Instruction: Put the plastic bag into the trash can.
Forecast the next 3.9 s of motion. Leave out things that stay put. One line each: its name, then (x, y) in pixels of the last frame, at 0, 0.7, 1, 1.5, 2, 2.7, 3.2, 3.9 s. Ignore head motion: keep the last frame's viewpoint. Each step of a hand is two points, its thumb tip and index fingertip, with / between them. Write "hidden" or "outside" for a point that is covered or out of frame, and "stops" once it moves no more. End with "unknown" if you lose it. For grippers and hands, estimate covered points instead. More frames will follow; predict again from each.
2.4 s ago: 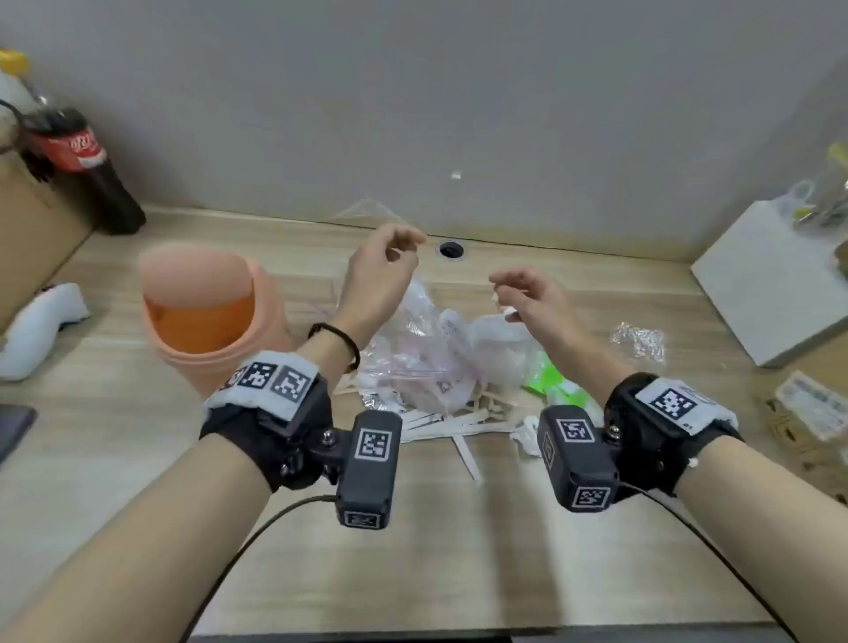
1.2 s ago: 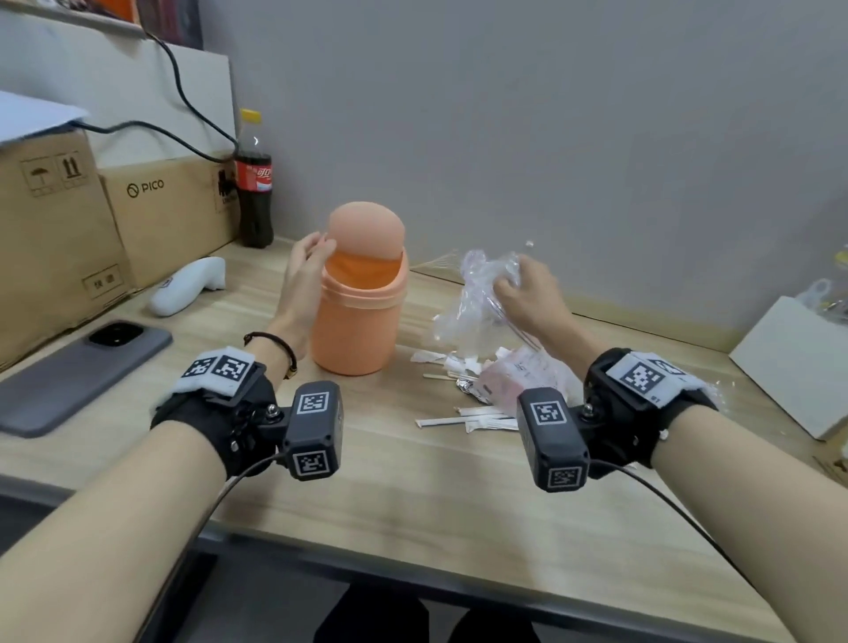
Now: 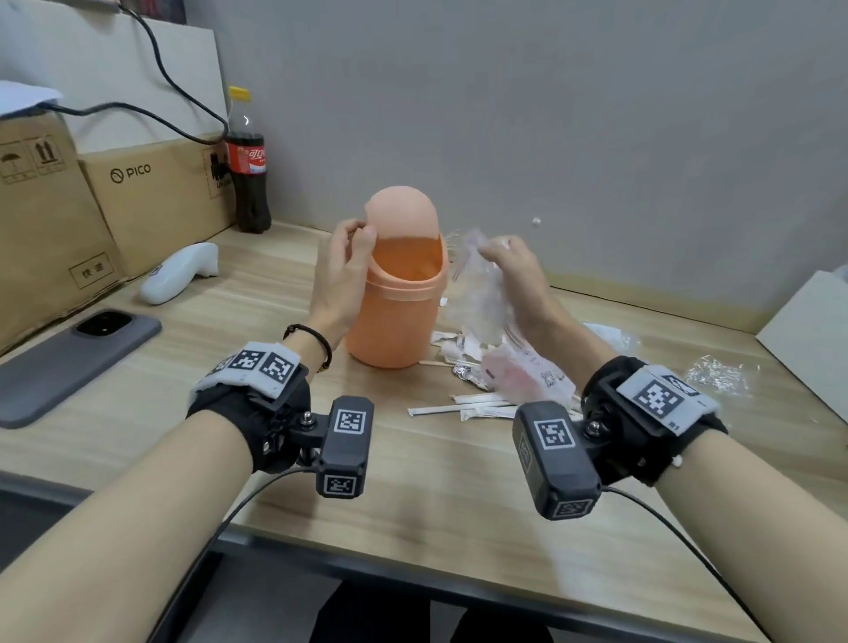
thin clear plastic bag: (480, 289) (468, 237) (452, 221) (437, 243) (422, 266) (405, 300) (428, 282) (431, 260)
left hand: (365, 227)/(369, 222) (382, 232)/(382, 229) stops
right hand: (473, 249)/(480, 255) (469, 223)/(472, 223) (447, 242)/(448, 212) (436, 260)/(436, 259) (429, 260)/(429, 257) (408, 268)/(412, 310) (416, 297)/(413, 278) (464, 244)/(443, 236)

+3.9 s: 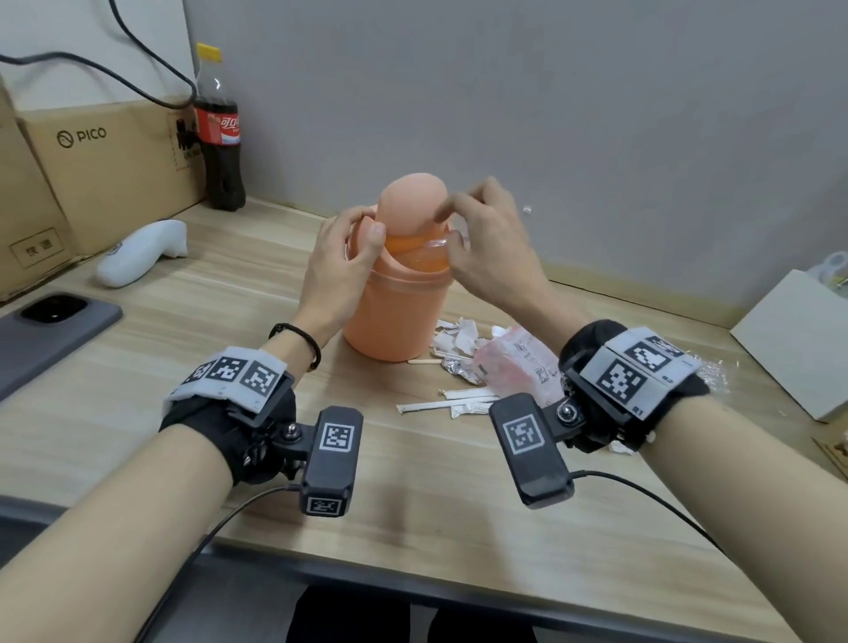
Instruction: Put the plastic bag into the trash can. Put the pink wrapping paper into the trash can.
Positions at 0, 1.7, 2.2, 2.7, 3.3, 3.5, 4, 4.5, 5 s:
pink and white wrapping paper: (518, 365) (518, 365) (523, 372) (526, 297) (499, 271) (515, 253) (539, 256) (518, 212) (508, 230)
left hand: (375, 223)/(377, 213) (378, 222)/(376, 213) (400, 224)/(379, 213) stops

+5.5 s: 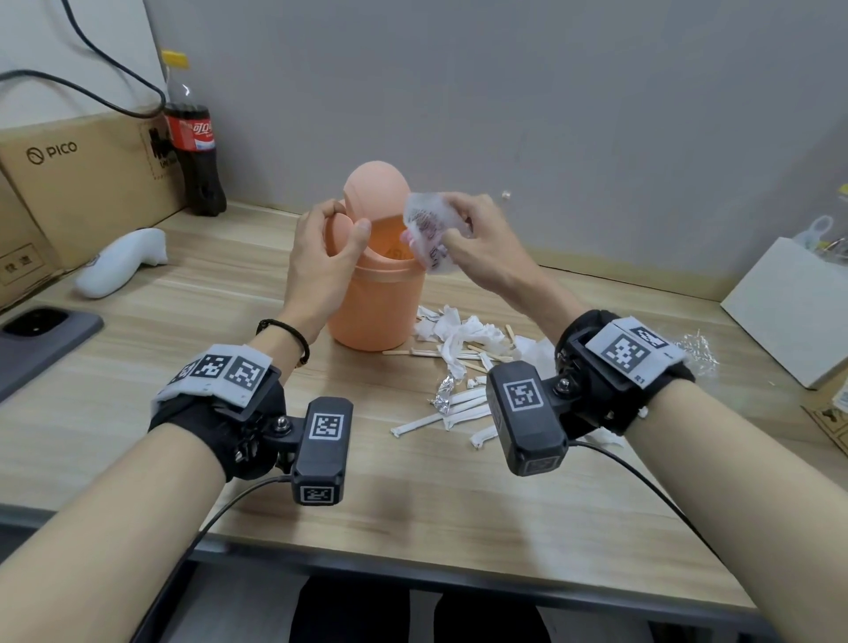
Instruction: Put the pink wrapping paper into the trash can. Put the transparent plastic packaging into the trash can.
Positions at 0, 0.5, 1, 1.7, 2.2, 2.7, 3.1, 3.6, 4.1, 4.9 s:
pink and white wrapping paper: (431, 231) (434, 248) (406, 241) (403, 236) (389, 236) (382, 250) (400, 250) stops
frosted plastic zip bag: (535, 353) (535, 353) (535, 353) (535, 353) (535, 353) (535, 353) (535, 353) (569, 371) (569, 374) (574, 291)
right hand: (444, 232)/(418, 211) (439, 252)/(435, 231) (426, 237)/(416, 227) (436, 226)/(439, 215) (418, 278)/(400, 253) (396, 247)/(384, 241) (515, 256)/(483, 253) (528, 373)/(551, 321) (543, 372)/(548, 332) (530, 263)/(519, 255)

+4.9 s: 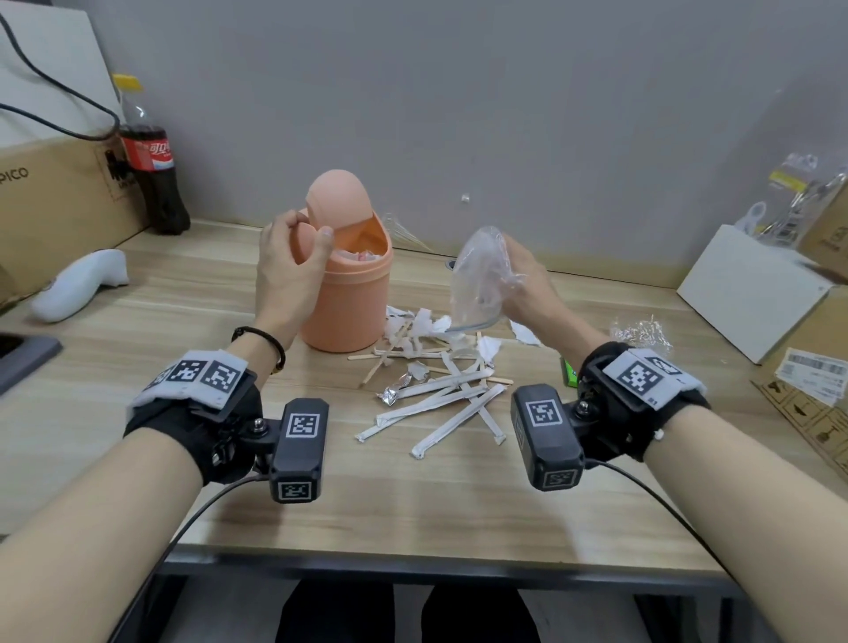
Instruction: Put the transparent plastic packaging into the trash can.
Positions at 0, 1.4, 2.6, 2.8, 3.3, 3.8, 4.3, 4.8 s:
frosted plastic zip bag: (480, 277) (388, 190) (353, 231) (353, 232) (362, 235) (349, 245) (350, 252) (397, 245)
left hand: (322, 228)/(305, 216) (323, 227)/(308, 215) (322, 225)/(305, 215) (329, 223)/(308, 214) (337, 230)/(305, 214) (299, 216)/(313, 217) (296, 222)/(315, 217) (313, 216)/(320, 224)
right hand: (481, 261)/(471, 254) (413, 195)/(403, 162) (392, 263)/(366, 246) (393, 275)/(371, 255) (395, 260)/(378, 233) (361, 259)/(338, 277) (364, 254)/(358, 285) (482, 273)/(454, 277)

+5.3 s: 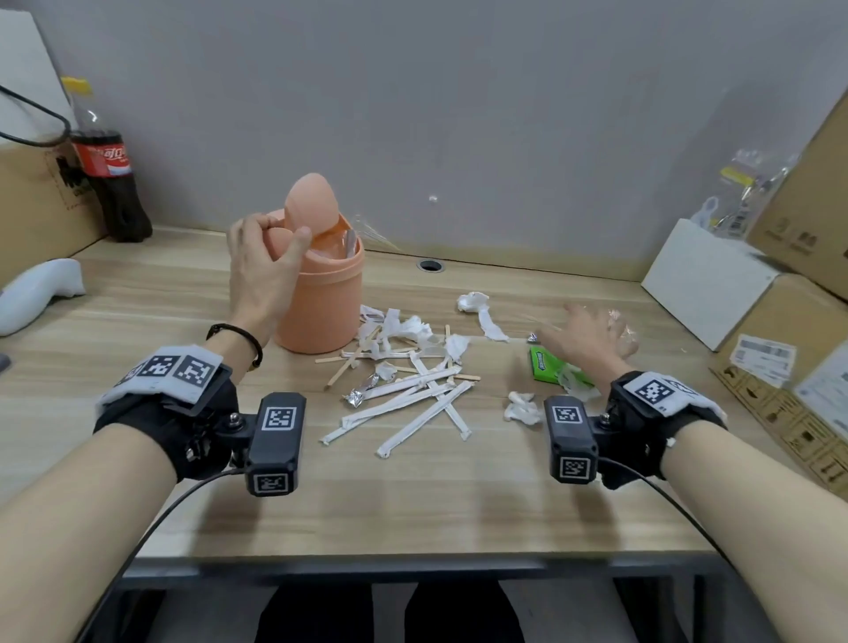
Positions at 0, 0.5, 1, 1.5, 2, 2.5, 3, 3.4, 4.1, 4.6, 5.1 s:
peach swing-lid trash can: (319, 270) (348, 274) (351, 274) (350, 275) (350, 275) (350, 275) (350, 275) (349, 275) (348, 275) (339, 280) (339, 279)
crinkly transparent plastic packaging: (613, 331) (608, 363) (633, 342) (502, 269) (470, 285) (450, 308) (442, 303) (458, 292) (432, 262) (369, 252) (355, 254)
left hand: (303, 227)/(278, 223) (337, 233)/(311, 229) (339, 235)/(312, 229) (338, 237)/(314, 230) (338, 235)/(316, 230) (338, 235)/(316, 230) (337, 236)/(316, 229) (337, 235)/(317, 230) (337, 235)/(319, 227) (322, 239)/(312, 230) (325, 236)/(313, 228)
right hand: (548, 340)/(565, 318) (583, 365)/(578, 371) (618, 350)/(607, 342) (524, 257)/(486, 245) (451, 296)/(447, 269) (458, 294)/(434, 305) (450, 316)/(448, 267) (471, 290)/(449, 279) (444, 272)/(443, 248) (386, 241)/(372, 240) (372, 263)/(362, 249)

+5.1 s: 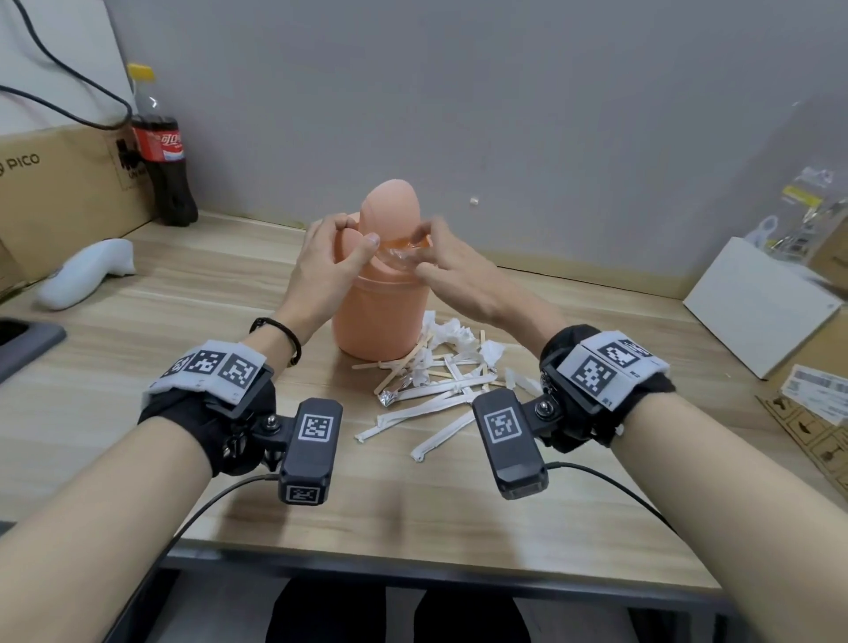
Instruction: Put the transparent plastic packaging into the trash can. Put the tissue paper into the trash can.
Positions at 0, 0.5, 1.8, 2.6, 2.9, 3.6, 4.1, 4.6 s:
white tissue paper scrap: (450, 331) (450, 331) (450, 331) (450, 331) (450, 331) (441, 333) (456, 239) (407, 249)
right hand: (421, 264)/(410, 249) (450, 211)/(424, 241) (519, 326)/(511, 315) (493, 303)/(490, 306) (465, 277)/(460, 280) (443, 342)/(441, 343) (455, 248)/(463, 231) (399, 247)/(398, 251)

